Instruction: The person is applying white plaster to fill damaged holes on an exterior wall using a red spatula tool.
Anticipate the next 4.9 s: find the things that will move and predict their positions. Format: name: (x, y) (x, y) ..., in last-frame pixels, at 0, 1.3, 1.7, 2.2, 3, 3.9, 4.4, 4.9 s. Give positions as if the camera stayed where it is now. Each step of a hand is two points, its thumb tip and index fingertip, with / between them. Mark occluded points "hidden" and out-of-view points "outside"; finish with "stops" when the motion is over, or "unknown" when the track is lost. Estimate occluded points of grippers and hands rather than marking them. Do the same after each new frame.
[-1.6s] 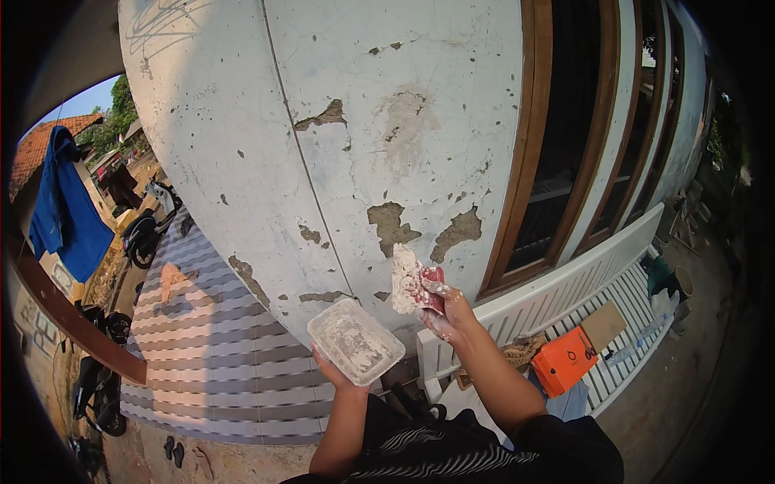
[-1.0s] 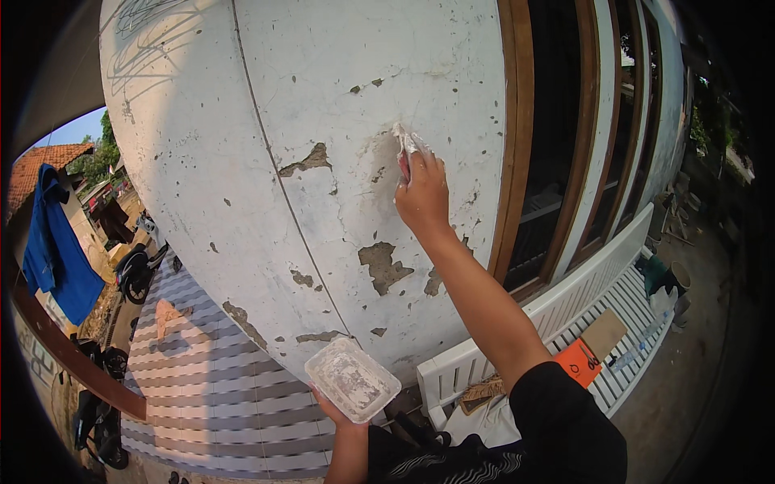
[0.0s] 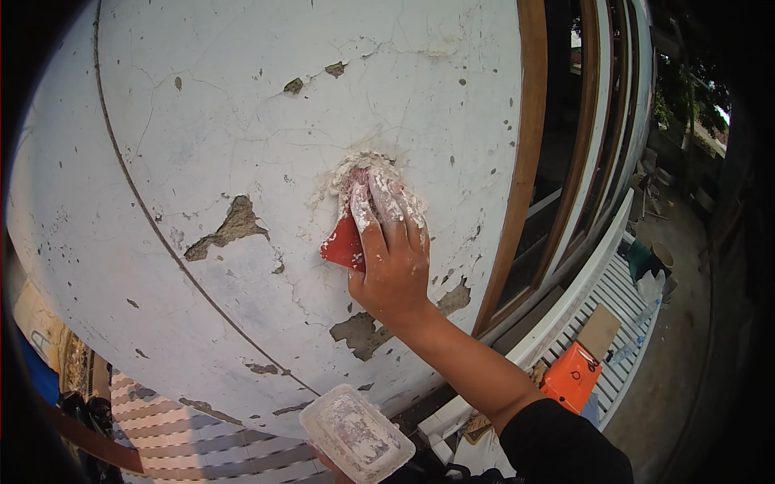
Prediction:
red plastic spatula: (361, 218) (358, 199) (356, 307) (363, 203) (423, 167) (348, 241) (370, 235) (374, 232)
clear plastic plaster tub: (356, 436) hidden (379, 456) (357, 466) outside outside stops
right hand: (370, 260)/(367, 211) (372, 233)/(360, 203) (368, 333)/(352, 314) (372, 234)/(352, 212) (439, 205)/(436, 163) (356, 270)/(341, 254) (377, 260)/(372, 250) (389, 263)/(384, 246)

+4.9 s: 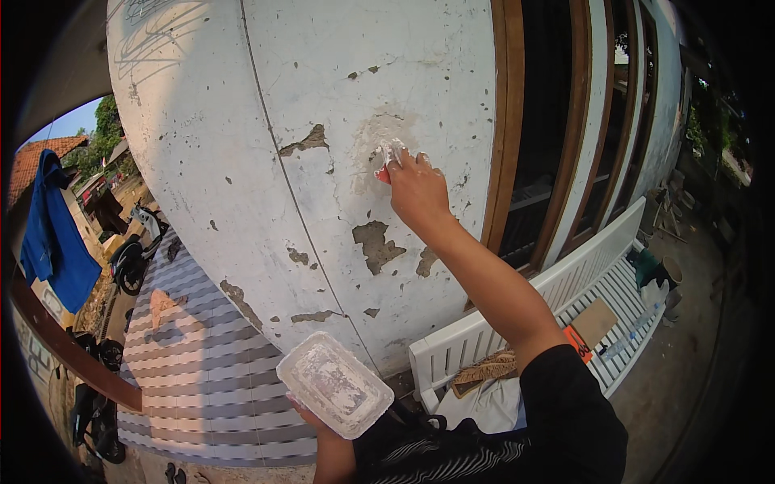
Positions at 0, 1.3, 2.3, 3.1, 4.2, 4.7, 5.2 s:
red plastic spatula: (391, 161) (388, 179) (400, 192) (377, 193) (415, 184) (443, 228) (402, 153)
clear plastic plaster tub: (335, 385) (333, 385) (323, 388) (333, 388) (316, 402) (325, 388) (327, 374)
left hand: (284, 394)/(309, 352) (283, 392)/(308, 355) (281, 392)/(291, 361) (287, 397)/(306, 363) (268, 414)/(287, 376) (277, 393)/(299, 361) unknown
right hand: (399, 180)/(397, 171) (382, 196)/(383, 186) (407, 213)/(396, 205) (374, 214)/(370, 201) (422, 191)/(419, 181) (446, 234)/(443, 224) (406, 182)/(404, 163)

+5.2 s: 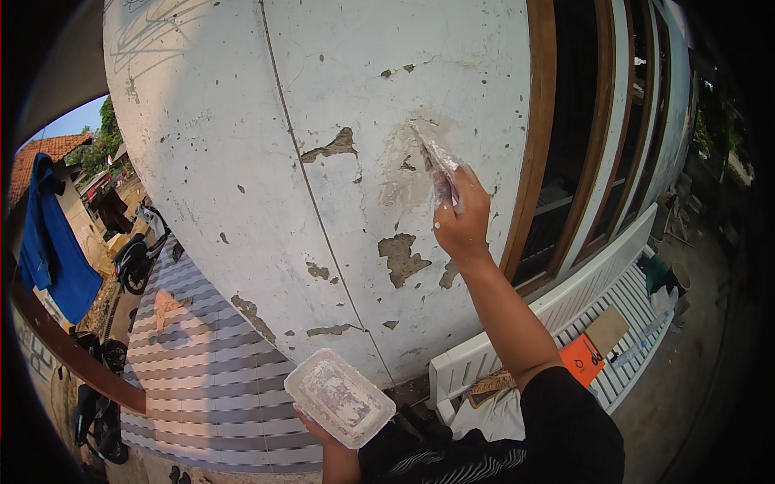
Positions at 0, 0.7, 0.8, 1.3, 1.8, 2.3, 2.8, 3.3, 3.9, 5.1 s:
red plastic spatula: (437, 162) (343, 148) (344, 148) (360, 265) (427, 225) (471, 135) (371, 92) (358, 154) (421, 186) (339, 205)
clear plastic plaster tub: (348, 393) (351, 372) (352, 369) (349, 393) (348, 421) (350, 416) (349, 401) (366, 389) (347, 430) hidden
right hand: (441, 194)/(440, 173) (346, 184)/(331, 147) (349, 186)/(331, 145) (369, 293)/(357, 276) (437, 228)/(432, 219) (472, 158)/(469, 141) (376, 128)/(371, 105) (373, 186)/(365, 164) (430, 215)/(424, 193) (347, 230)/(329, 215)

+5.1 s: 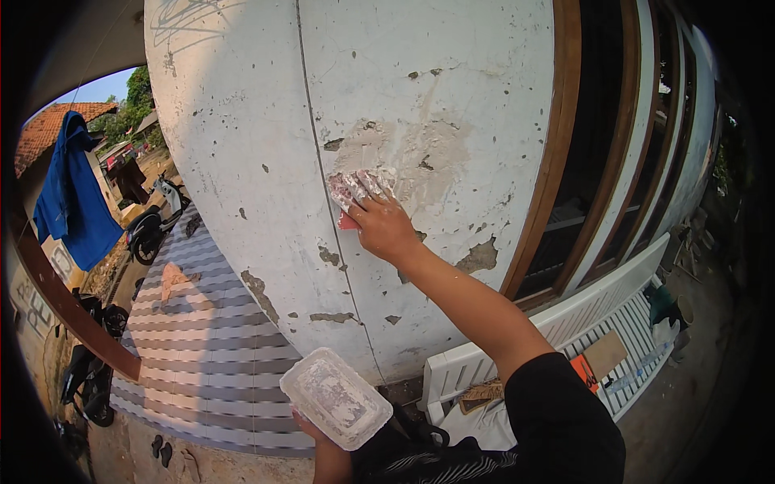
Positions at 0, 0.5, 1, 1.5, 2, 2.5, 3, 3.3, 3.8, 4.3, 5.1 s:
red plastic spatula: (358, 195) (355, 168) (415, 107) (357, 177) (389, 137) (378, 269) (392, 186) (372, 234) (398, 210) (402, 208) (393, 202)
clear plastic plaster tub: hidden (333, 405) (330, 403) (331, 404) (330, 411) (329, 412) (329, 417) (311, 415) (314, 411) (316, 413) (308, 407)
right hand: (363, 220)/(348, 203) (366, 173)/(363, 164) (434, 114)/(433, 96) (365, 201)/(356, 189) (397, 162)/(386, 149) (387, 283)/(379, 276) (396, 214)/(391, 203) (386, 256)/(385, 247) (403, 220)/(405, 210) (409, 215)/(410, 207) (403, 212)/(403, 207)

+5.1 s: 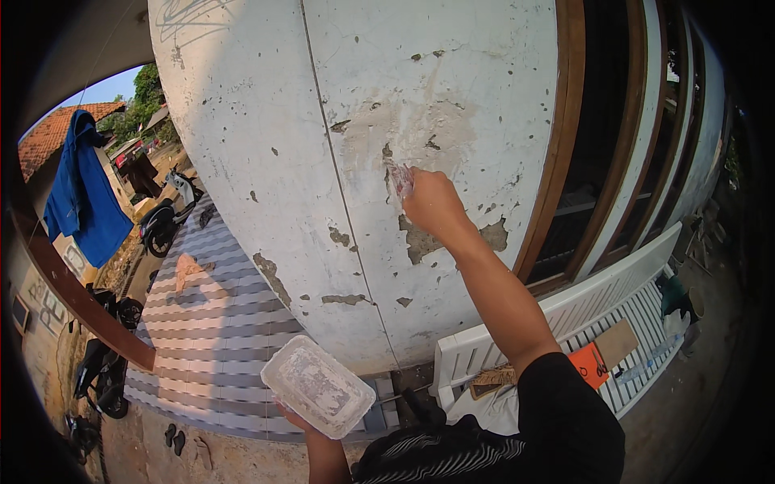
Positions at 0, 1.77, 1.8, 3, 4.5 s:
red plastic spatula: (401, 181) (406, 211) (408, 211) (418, 213) (399, 219)
right hand: (411, 191)/(411, 186) (416, 222)/(416, 218) (418, 223)/(418, 220) (429, 219)/(429, 216) (405, 236)/(408, 233)

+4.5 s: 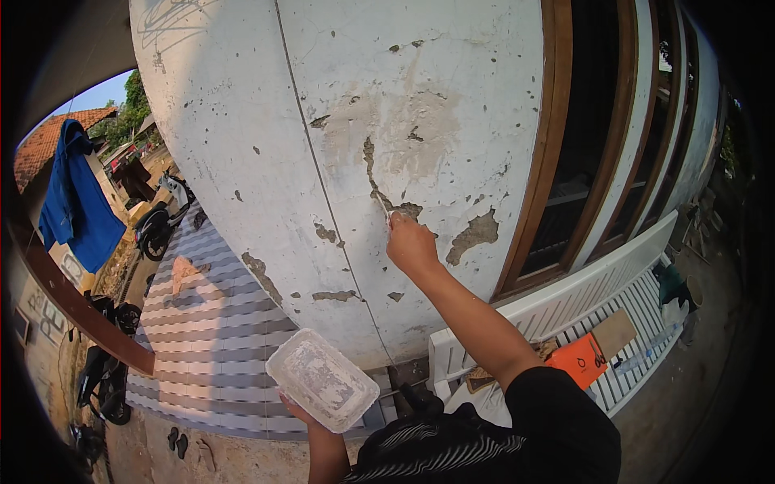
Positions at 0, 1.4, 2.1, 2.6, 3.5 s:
red plastic spatula: (386, 213) (408, 227) (380, 195) (380, 184) (417, 252)
right hand: (393, 230)/(396, 227) (413, 232)/(417, 232) (393, 206)/(397, 208) (388, 196)/(391, 195) (426, 258)/(428, 256)

